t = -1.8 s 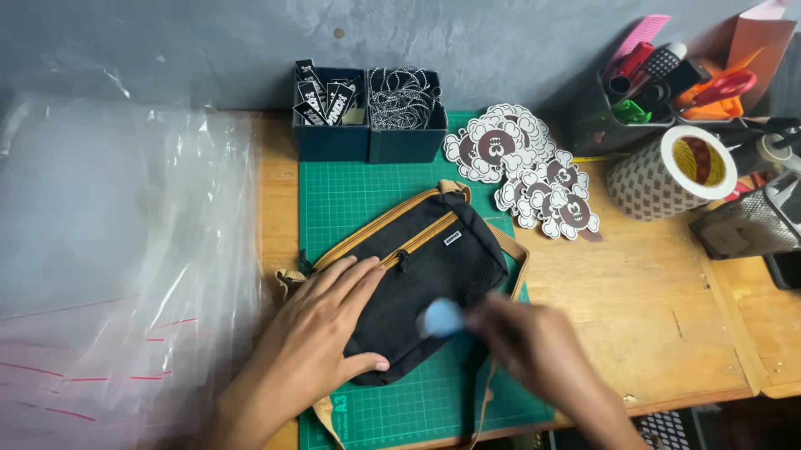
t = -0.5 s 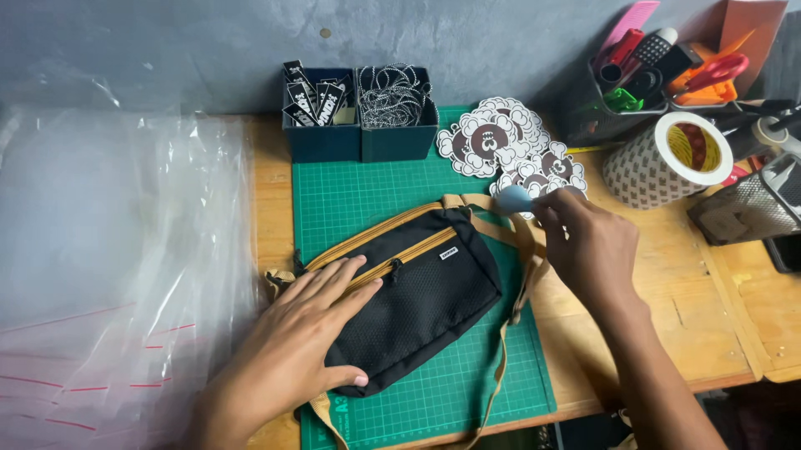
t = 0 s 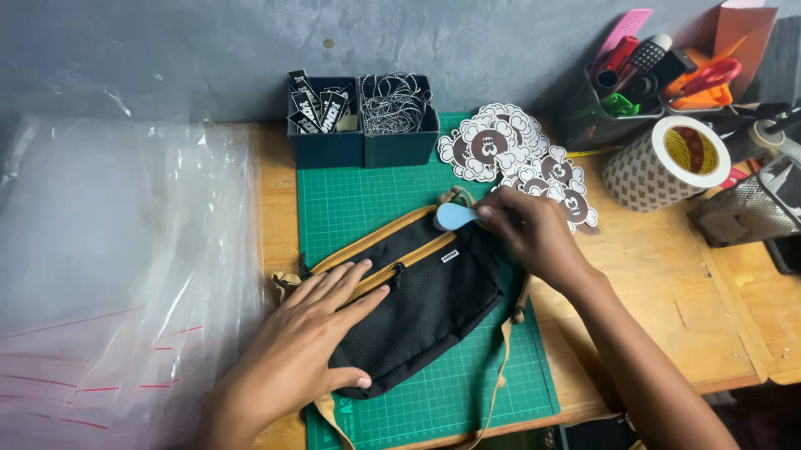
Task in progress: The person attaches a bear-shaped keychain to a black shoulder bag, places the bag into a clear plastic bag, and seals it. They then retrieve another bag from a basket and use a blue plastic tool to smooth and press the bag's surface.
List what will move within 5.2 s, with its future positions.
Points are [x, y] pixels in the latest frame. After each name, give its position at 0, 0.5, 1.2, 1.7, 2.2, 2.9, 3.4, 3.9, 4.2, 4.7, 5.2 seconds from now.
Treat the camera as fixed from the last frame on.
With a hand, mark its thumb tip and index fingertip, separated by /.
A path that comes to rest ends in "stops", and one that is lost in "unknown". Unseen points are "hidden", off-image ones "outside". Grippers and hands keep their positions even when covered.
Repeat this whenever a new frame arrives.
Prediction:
small light blue brush: [458, 216] [390, 268] [463, 210] [439, 220] [346, 347] [365, 372] [441, 265] [383, 349] [371, 373] [434, 278] [458, 303]
left hand: [368, 384]/[390, 288] [379, 361]/[393, 321] [338, 329]/[374, 285] [389, 273]/[389, 271] [377, 264]/[389, 256] [381, 266]/[385, 260] [363, 270]/[380, 260] [377, 269]/[380, 259] [379, 269]/[381, 260] [377, 271]/[385, 263] [404, 293]/[392, 255]
right hand: [483, 214]/[487, 218] [417, 281]/[396, 267] [463, 234]/[461, 227] [462, 237]/[450, 217] [376, 346]/[358, 345] [405, 378]/[373, 372] [471, 281]/[459, 270] [420, 363]/[395, 350] [406, 391]/[380, 376] [473, 300]/[467, 296] [492, 325]/[468, 314]

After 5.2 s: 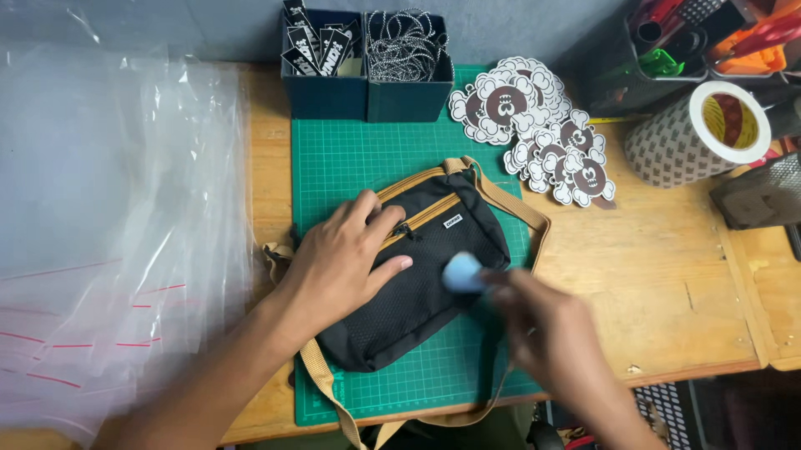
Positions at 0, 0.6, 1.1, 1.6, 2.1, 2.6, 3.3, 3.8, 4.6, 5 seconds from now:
black shoulder bag with tan strap: [407, 269] [407, 262] [400, 249] [397, 247] [396, 245] [398, 246] [393, 280] [382, 287] [385, 270] [392, 267]
small light blue brush: [467, 274] [469, 242] [433, 347] [459, 283] [437, 339] [443, 220] [439, 142] [421, 169] [283, 286] [303, 270]
left hand: [409, 260]/[399, 219] [408, 242]/[385, 214] [390, 236]/[362, 217] [387, 235]/[374, 191] [389, 236]/[375, 188] [388, 240]/[376, 190] [377, 268]/[388, 225] [337, 269]/[320, 235] [327, 243]/[302, 236] [332, 235]/[311, 237]
right hand: [502, 299]/[478, 286] [501, 264]/[488, 249] [453, 330]/[451, 344] [484, 282]/[487, 284] [447, 325]/[455, 331] [467, 220]/[464, 221] [463, 156]/[454, 144] [450, 183]/[440, 170] [319, 285]/[309, 282] [334, 271]/[320, 266]

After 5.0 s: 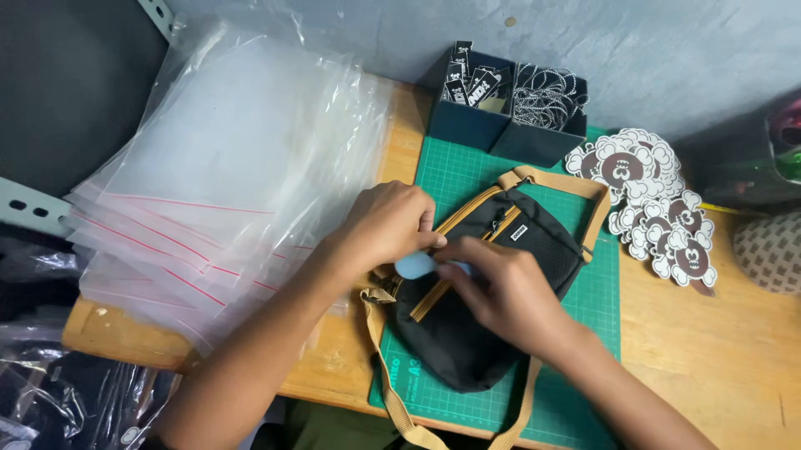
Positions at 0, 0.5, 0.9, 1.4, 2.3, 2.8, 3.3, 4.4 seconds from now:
black shoulder bag with tan strap: [486, 288] [489, 285] [533, 299] [550, 264] [505, 265] [494, 258] [492, 255] [484, 271]
small light blue brush: [421, 265] [541, 212] [557, 219] [735, 153] [530, 270] [515, 211] [540, 235] [551, 263]
left hand: [439, 243]/[420, 240] [497, 236]/[464, 248] [523, 240]/[520, 253] [502, 213]/[519, 192] [478, 282]/[514, 287] [495, 329]/[534, 311] [530, 363]/[502, 335] [487, 330]/[512, 289]
right hand: [446, 274]/[436, 266] [572, 215]/[559, 222] [591, 225]/[576, 241] [762, 177]/[741, 178] [555, 265]/[552, 274] [536, 230]/[533, 234] [576, 240]/[564, 234] [580, 254]/[581, 263]

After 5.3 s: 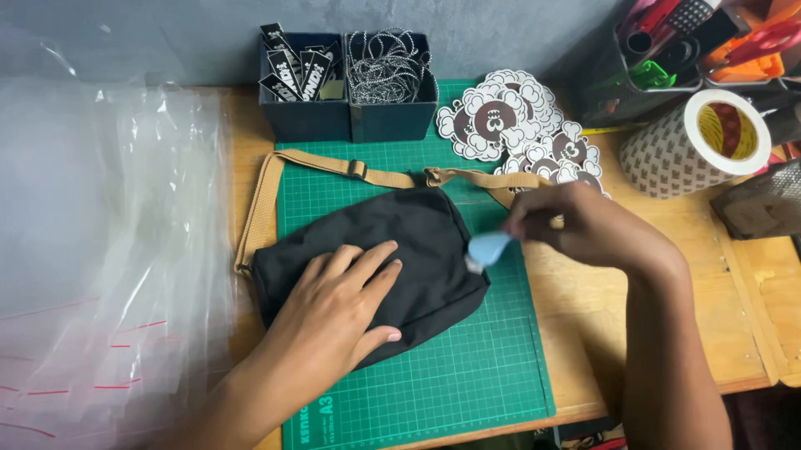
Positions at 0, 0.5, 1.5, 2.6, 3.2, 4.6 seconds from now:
small light blue brush: [488, 247] [499, 236] [397, 312] [543, 261] [492, 246] [430, 225]
left hand: [396, 337]/[397, 267] [394, 335]/[414, 277] [362, 311]/[385, 249] [416, 324]/[421, 260] [418, 330]/[421, 260] [412, 333]/[398, 273]
right hand: [520, 231]/[511, 239] [520, 220]/[526, 227] [419, 306]/[388, 294] [568, 274]/[558, 258] [522, 252]/[499, 234] [450, 236]/[441, 214]

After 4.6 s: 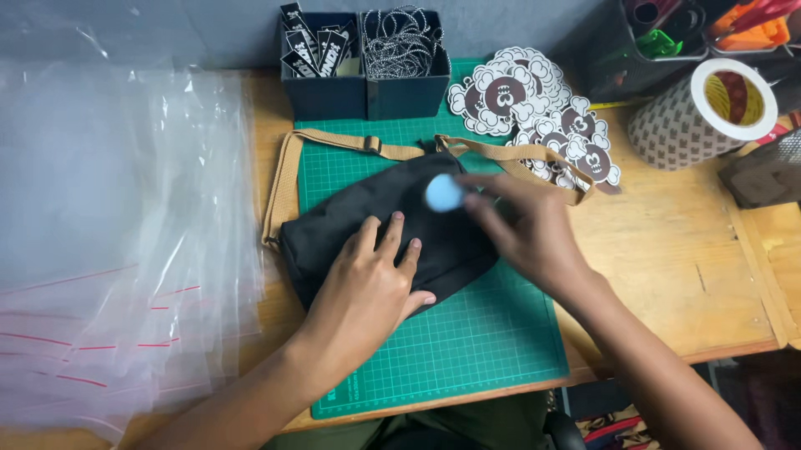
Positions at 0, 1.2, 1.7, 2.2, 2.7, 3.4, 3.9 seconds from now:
black shoulder bag with tan strap: [390, 240] [401, 288] [402, 273] [421, 241] stops
small light blue brush: [447, 193] [335, 273] [383, 204] [385, 263] [406, 338] [476, 288] [436, 187]
left hand: [430, 300]/[416, 243] [295, 259]/[289, 266] [329, 324]/[313, 306] [342, 295]/[309, 287] [330, 289]/[315, 282] [336, 293]/[318, 281] [336, 296]/[319, 281]
right hand: [467, 202]/[457, 181] [346, 258]/[331, 255] [410, 214]/[395, 198] [416, 266]/[399, 260] [432, 328]/[403, 323] [507, 274]/[494, 285] [461, 196]/[451, 183]

